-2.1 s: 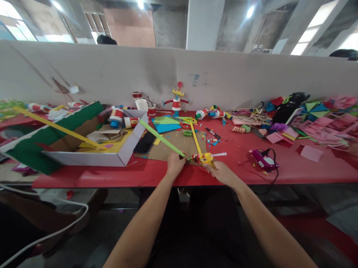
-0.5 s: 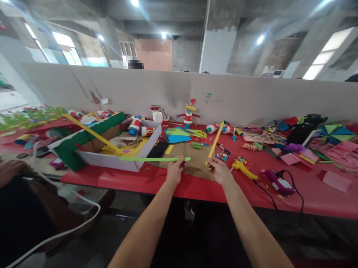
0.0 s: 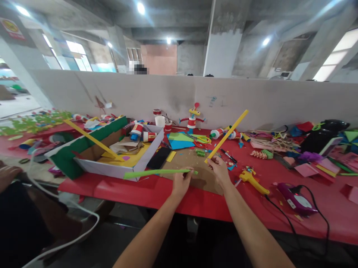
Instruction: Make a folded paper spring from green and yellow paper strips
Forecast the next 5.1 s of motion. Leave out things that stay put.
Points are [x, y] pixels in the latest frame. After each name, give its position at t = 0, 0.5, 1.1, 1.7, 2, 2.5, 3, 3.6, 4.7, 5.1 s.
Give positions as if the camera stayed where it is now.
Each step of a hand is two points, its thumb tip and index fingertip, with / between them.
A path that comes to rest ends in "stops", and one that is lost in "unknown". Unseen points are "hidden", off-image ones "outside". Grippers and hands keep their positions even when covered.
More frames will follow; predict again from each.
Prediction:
green paper strip: [162, 172] [158, 172] [177, 136] [173, 144] [174, 141] [175, 141] [177, 141] [177, 141] [171, 141] [175, 143]
yellow paper strip: [227, 136] [217, 135] [207, 134] [221, 127] [211, 124] [215, 129] [212, 133] [213, 131] stops
left hand: [193, 171]/[194, 171] [189, 173]/[190, 172] [194, 148]/[194, 151] [194, 148]/[192, 152] [196, 149]/[194, 151] [198, 149]/[195, 151] [199, 150]/[197, 152] [199, 150]/[197, 151] [199, 153]/[195, 151] [199, 153]/[195, 151]
right hand: [207, 158]/[209, 160] [203, 154]/[205, 155] [206, 151]/[205, 152] [208, 149]/[207, 150] [203, 145]/[202, 147] [203, 150]/[202, 152] [201, 151]/[201, 153] stops

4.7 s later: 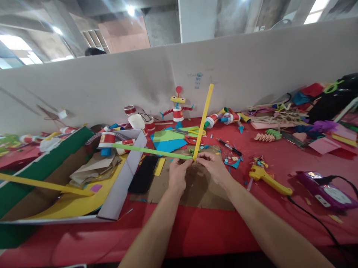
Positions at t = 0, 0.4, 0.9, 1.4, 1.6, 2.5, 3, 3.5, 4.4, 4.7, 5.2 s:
green paper strip: [152, 152] [159, 152] [161, 152] [159, 155] [159, 153] [265, 197] [242, 152] [219, 134] [210, 129] [210, 125] [198, 128]
yellow paper strip: [204, 121] [204, 123] [200, 127] [200, 122] [203, 122] [194, 118] [182, 124] [171, 141] [166, 150] [163, 150] [156, 155]
left hand: [193, 159]/[188, 157] [194, 159]/[188, 156] [194, 160]/[188, 156] [195, 160]/[192, 158] [195, 160]/[192, 159] [196, 161]/[192, 159] [193, 159]/[191, 156] [196, 160]/[194, 159] [197, 162]/[195, 159] [198, 163]/[195, 160] [195, 160]/[191, 158]

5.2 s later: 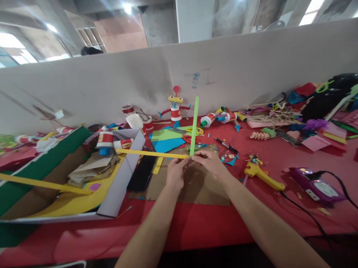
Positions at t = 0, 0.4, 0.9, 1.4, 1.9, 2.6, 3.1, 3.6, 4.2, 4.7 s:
green paper strip: [195, 127] [198, 124] [195, 123] [180, 120] [179, 129] [169, 136] [168, 137] [166, 140] [160, 144] [155, 148]
yellow paper strip: [153, 154] [155, 152] [141, 168] [255, 162] [237, 140] [220, 134] [217, 132] [217, 128] [209, 125] [200, 124]

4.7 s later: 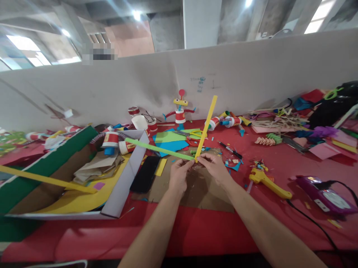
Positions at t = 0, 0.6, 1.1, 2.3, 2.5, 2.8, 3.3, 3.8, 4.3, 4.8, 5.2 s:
green paper strip: [161, 150] [159, 157] [163, 159] [243, 170] [242, 153] [233, 146] [228, 146] [230, 142] [230, 141] [218, 146] [209, 140]
yellow paper strip: [206, 127] [198, 125] [196, 127] [195, 129] [187, 126] [176, 131] [177, 134] [173, 137] [168, 136] [165, 138] [165, 143]
right hand: [197, 158]/[195, 160] [198, 158]/[196, 159] [197, 159]/[195, 161] [194, 163]/[191, 160] [196, 159]/[194, 159] [196, 160]/[195, 160] [197, 159]/[195, 163] [196, 161]/[195, 165] [196, 161]/[197, 165] [226, 139]/[227, 142] [202, 153]/[201, 155]

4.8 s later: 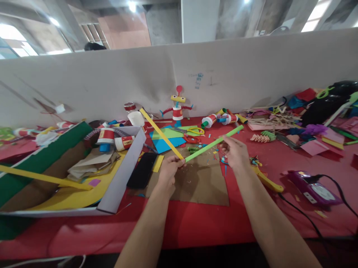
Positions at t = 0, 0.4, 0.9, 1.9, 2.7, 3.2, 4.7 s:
green paper strip: [215, 143] [205, 136] [209, 129] [200, 123] [201, 119] [197, 122] [179, 128]
yellow paper strip: [162, 135] [162, 139] [163, 141] [157, 150] [159, 153] [157, 153] [235, 146]
left hand: [188, 160]/[185, 160] [188, 156]/[184, 157] [191, 157]/[188, 157] [190, 156]/[186, 158] [191, 156]/[188, 157] [192, 156]/[191, 157] [191, 156]/[189, 153]
right hand: [223, 136]/[223, 138] [199, 149]/[198, 151] [194, 155]/[193, 158] [191, 158]/[191, 156] [194, 156]/[192, 156] stops

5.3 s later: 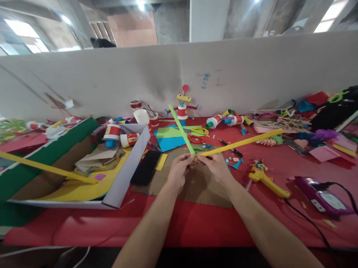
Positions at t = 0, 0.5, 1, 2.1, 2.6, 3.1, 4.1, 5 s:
green paper strip: [182, 130] [180, 132] [158, 136] [175, 134] [184, 138] [172, 135] [168, 142] [162, 145]
yellow paper strip: [240, 144] [230, 141] [253, 143] [229, 118] [222, 112] [227, 127] [215, 128] [210, 125]

